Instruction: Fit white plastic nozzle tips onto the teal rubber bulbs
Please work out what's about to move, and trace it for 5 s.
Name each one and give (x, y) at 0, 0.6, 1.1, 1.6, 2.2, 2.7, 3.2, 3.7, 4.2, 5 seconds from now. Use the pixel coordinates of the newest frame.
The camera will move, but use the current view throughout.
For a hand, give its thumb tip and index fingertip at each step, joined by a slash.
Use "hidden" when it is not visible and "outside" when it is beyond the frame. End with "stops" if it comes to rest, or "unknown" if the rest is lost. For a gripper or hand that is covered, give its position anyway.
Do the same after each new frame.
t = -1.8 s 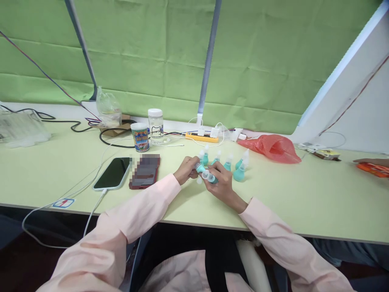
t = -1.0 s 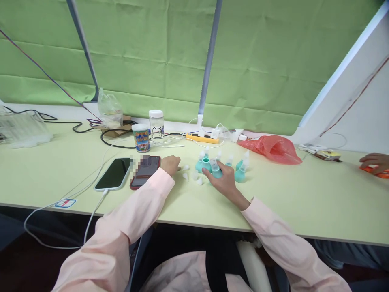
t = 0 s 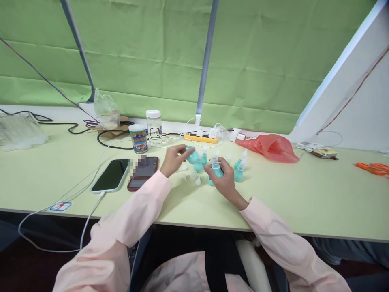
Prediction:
teal rubber bulb: (193, 157) (179, 159) (167, 161) stops
teal rubber bulb: (218, 172) (218, 172) (209, 178) (206, 181) (207, 180) (213, 176) (223, 171) (228, 179) hidden hidden
translucent white nozzle piece: (215, 163) (215, 163) (202, 173) (202, 174) (202, 176) (197, 168) (200, 167) (202, 168) (206, 168) (208, 170)
left hand: (193, 151)/(192, 153) (174, 154)/(172, 151) (207, 173)/(198, 178) (205, 172)/(196, 180) (205, 172)/(196, 178) (197, 157)/(190, 170) (204, 166)/(201, 168) (204, 170)/(204, 166) (207, 170)/(208, 166) (204, 169)/(206, 170)
right hand: (206, 168)/(211, 164) (211, 171)/(213, 169) (201, 179)/(205, 183) (201, 182)/(203, 185) (202, 181)/(203, 184) (208, 176)/(211, 178) (222, 171)/(223, 170) (221, 169)/(222, 166) (209, 173)/(207, 167) (209, 174)/(208, 170)

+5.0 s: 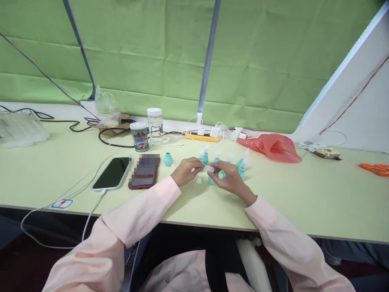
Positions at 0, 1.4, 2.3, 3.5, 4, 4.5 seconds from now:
teal rubber bulb: (241, 172) (241, 172) (241, 172) (272, 197) (267, 185) (253, 170)
teal rubber bulb: (228, 167) (228, 167) (220, 157) hidden hidden hidden
teal rubber bulb: (200, 163) (200, 163) (200, 166) (191, 160) stops
left hand: (205, 168)/(207, 169) (187, 168)/(188, 170) (203, 168)/(203, 164) (211, 177)/(207, 171) stops
right hand: (210, 173)/(209, 169) (205, 173)/(205, 167) (230, 155)/(230, 148) (262, 190)/(264, 184) (262, 180)/(265, 181) (246, 182)/(244, 172)

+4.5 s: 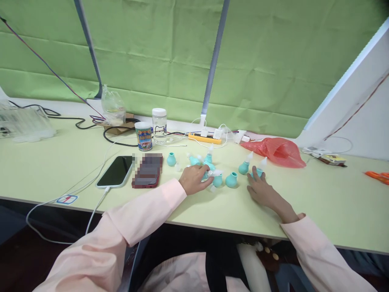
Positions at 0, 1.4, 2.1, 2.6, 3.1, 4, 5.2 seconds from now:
teal rubber bulb: hidden hidden (204, 173) (215, 177) stops
left hand: (213, 177)/(208, 171) (201, 160)/(205, 159) (205, 162)/(207, 161) (207, 165)/(209, 164) (207, 167)/(208, 167) stops
right hand: (249, 185)/(248, 175) (211, 157)/(215, 168) (209, 161)/(208, 165) (210, 159)/(214, 167) stops

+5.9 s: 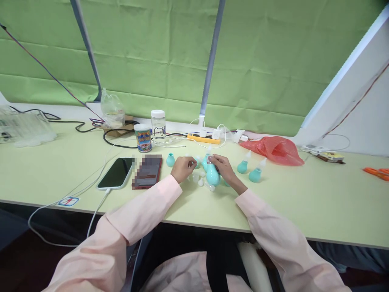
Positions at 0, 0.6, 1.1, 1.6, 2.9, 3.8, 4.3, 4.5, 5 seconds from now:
teal rubber bulb: (212, 175) (205, 170) (207, 174) (207, 172) (210, 173) (195, 165) (201, 169) stops
left hand: (197, 164)/(198, 165) (212, 174)/(207, 174) (214, 179)/(209, 181) (214, 175)/(207, 180) (218, 178)/(209, 183) (197, 168)/(196, 161) (196, 169)/(196, 167) (197, 169)/(196, 167) (209, 178)/(209, 174)
right hand: (210, 157)/(211, 164) (209, 159)/(212, 164) (211, 163)/(219, 171) (213, 162)/(221, 169) (216, 159)/(225, 163) (211, 165)/(211, 162) (205, 175)/(205, 168) (208, 170)/(209, 163) (209, 158)/(205, 150)

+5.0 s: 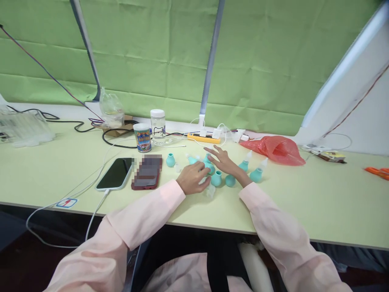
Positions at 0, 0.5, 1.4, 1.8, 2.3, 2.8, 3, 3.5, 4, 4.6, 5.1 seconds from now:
teal rubber bulb: (208, 158) (217, 156) (210, 177) (215, 175) (213, 174) (210, 175) (209, 177) (209, 176) (209, 179) (211, 176) (210, 175)
white plastic nozzle tip: hidden (221, 144) (196, 165) (189, 156) hidden hidden hidden hidden hidden hidden hidden
left hand: (211, 178)/(210, 174) (214, 198)/(208, 189) (202, 160)/(197, 171) (192, 149)/(189, 162) (192, 164)/(191, 163) (206, 166)/(204, 168) (204, 165)/(204, 167) (204, 164)/(205, 165) (202, 165)/(201, 170) (203, 165)/(203, 165) (203, 164)/(203, 167)
right hand: (210, 157)/(206, 149) (217, 152)/(217, 143) (203, 176)/(204, 167) (207, 174)/(205, 169) (205, 172)/(202, 165) (206, 170)/(203, 163) (206, 170)/(204, 163) (206, 168)/(205, 162) (205, 170)/(204, 164) (207, 166)/(206, 161) (208, 164)/(207, 160)

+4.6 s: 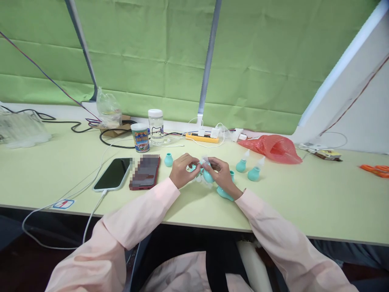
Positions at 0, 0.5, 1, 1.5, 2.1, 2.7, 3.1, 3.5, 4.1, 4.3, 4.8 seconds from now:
teal rubber bulb: (253, 174) (253, 174) (253, 174) (253, 174) (253, 174) (253, 174) (253, 174) (252, 171) (251, 167) (248, 151) (197, 171)
teal rubber bulb: (208, 175) (207, 174) (211, 166) (208, 172) (203, 177) (217, 161) (218, 172) (218, 173) (218, 173) (218, 173) hidden
left hand: (200, 165)/(200, 164) (200, 164)/(200, 167) (183, 169)/(185, 171) (187, 160)/(190, 161) (203, 164)/(191, 174) (194, 172)/(182, 173) (191, 182)/(185, 172) (192, 179)/(181, 173) (189, 189)/(191, 191) (196, 187)/(196, 188) (206, 175)/(206, 173)
right hand: (205, 166)/(203, 161) (205, 164)/(204, 159) (208, 162)/(206, 154) (202, 174)/(202, 172) (199, 179)/(197, 179) (216, 160)/(216, 156) (216, 170)/(214, 166) (230, 152)/(232, 145) (254, 158)/(258, 146) (258, 146)/(281, 136) (204, 166)/(209, 166)

